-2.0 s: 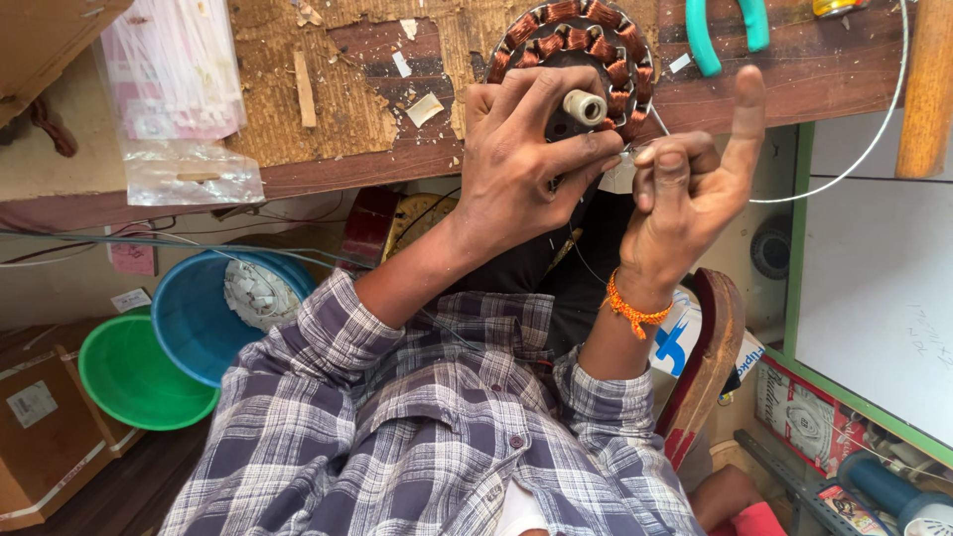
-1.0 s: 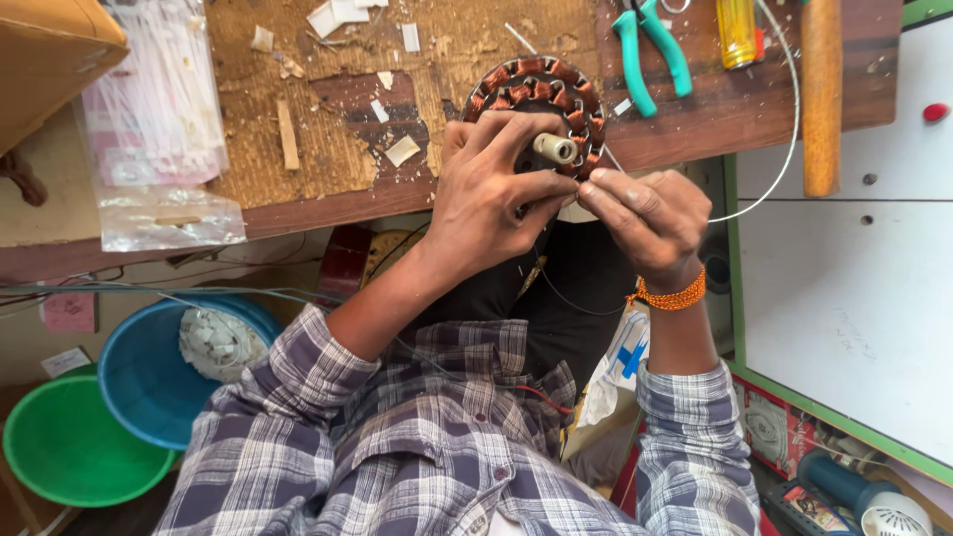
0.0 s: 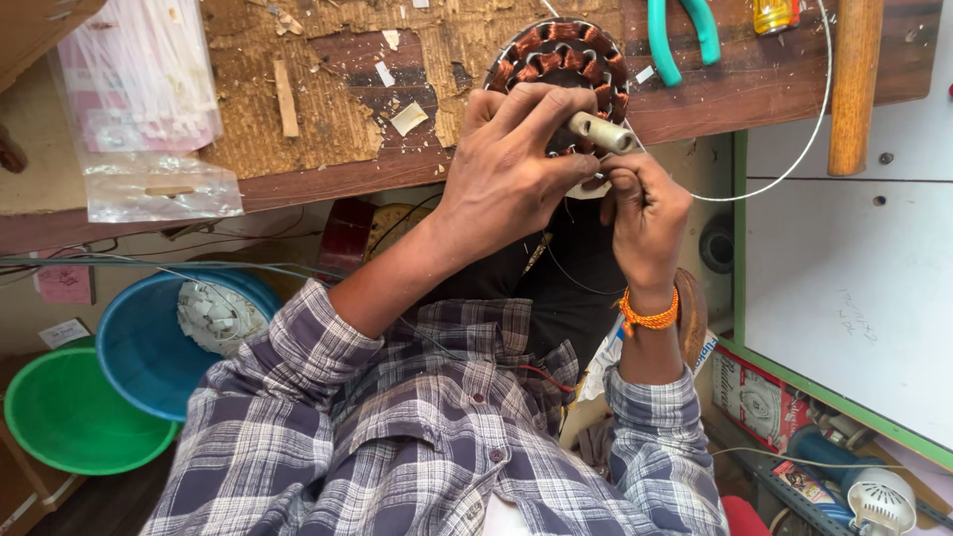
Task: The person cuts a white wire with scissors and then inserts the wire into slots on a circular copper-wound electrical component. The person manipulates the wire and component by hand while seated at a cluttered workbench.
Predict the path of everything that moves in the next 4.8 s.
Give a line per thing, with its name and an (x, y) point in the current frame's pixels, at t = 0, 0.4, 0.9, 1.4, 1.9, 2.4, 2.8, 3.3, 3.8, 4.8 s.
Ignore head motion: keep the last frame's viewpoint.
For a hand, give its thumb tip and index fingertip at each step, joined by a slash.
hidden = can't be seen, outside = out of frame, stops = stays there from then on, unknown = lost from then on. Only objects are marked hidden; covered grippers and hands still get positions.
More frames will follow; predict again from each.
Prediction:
circular copper-wound stator: (557, 92) (554, 92) (555, 91) (554, 86) (538, 81) (538, 77) stops
left hand: (576, 177)/(593, 166) (578, 181)/(583, 172) (575, 181)/(585, 170) (568, 173)/(582, 159) (557, 165)/(570, 144) (551, 162)/(567, 145) (552, 157)/(566, 139) (557, 154)/(567, 137) stops
right hand: (617, 168)/(604, 164) (595, 169)/(617, 164) (635, 167)/(606, 184) (599, 163)/(590, 165) (577, 149)/(580, 154) (602, 145)/(612, 135) (574, 147)/(583, 143) (582, 141)/(567, 152) (583, 147)/(615, 127) (589, 133)/(578, 135)

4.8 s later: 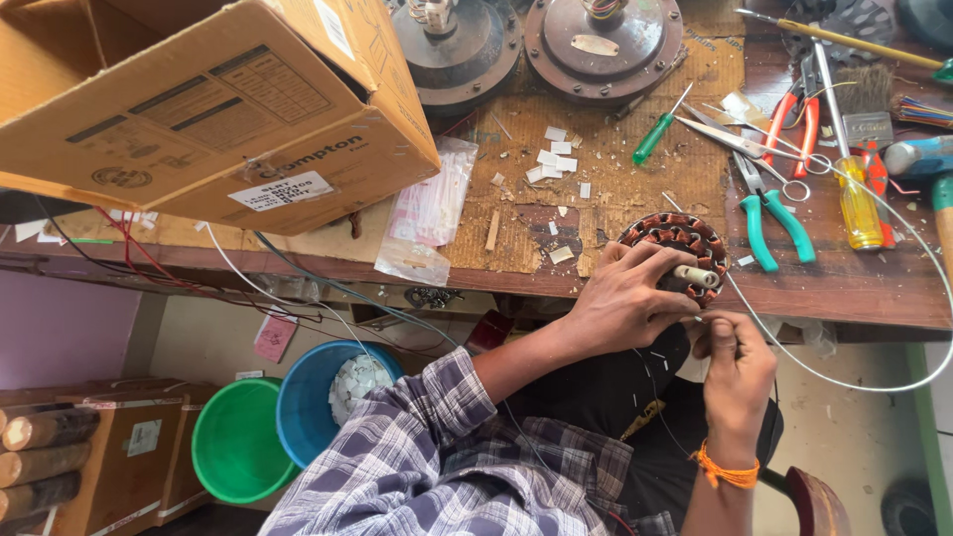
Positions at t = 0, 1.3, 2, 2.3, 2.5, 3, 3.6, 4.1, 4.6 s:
right hand: (714, 318)/(704, 319) (726, 328)/(693, 331) (693, 318)/(711, 318) (704, 312)/(707, 312) (703, 312)/(709, 313) (712, 326)/(698, 329) (699, 316)/(715, 315) (711, 327)/(696, 331) (704, 319)/(735, 315)

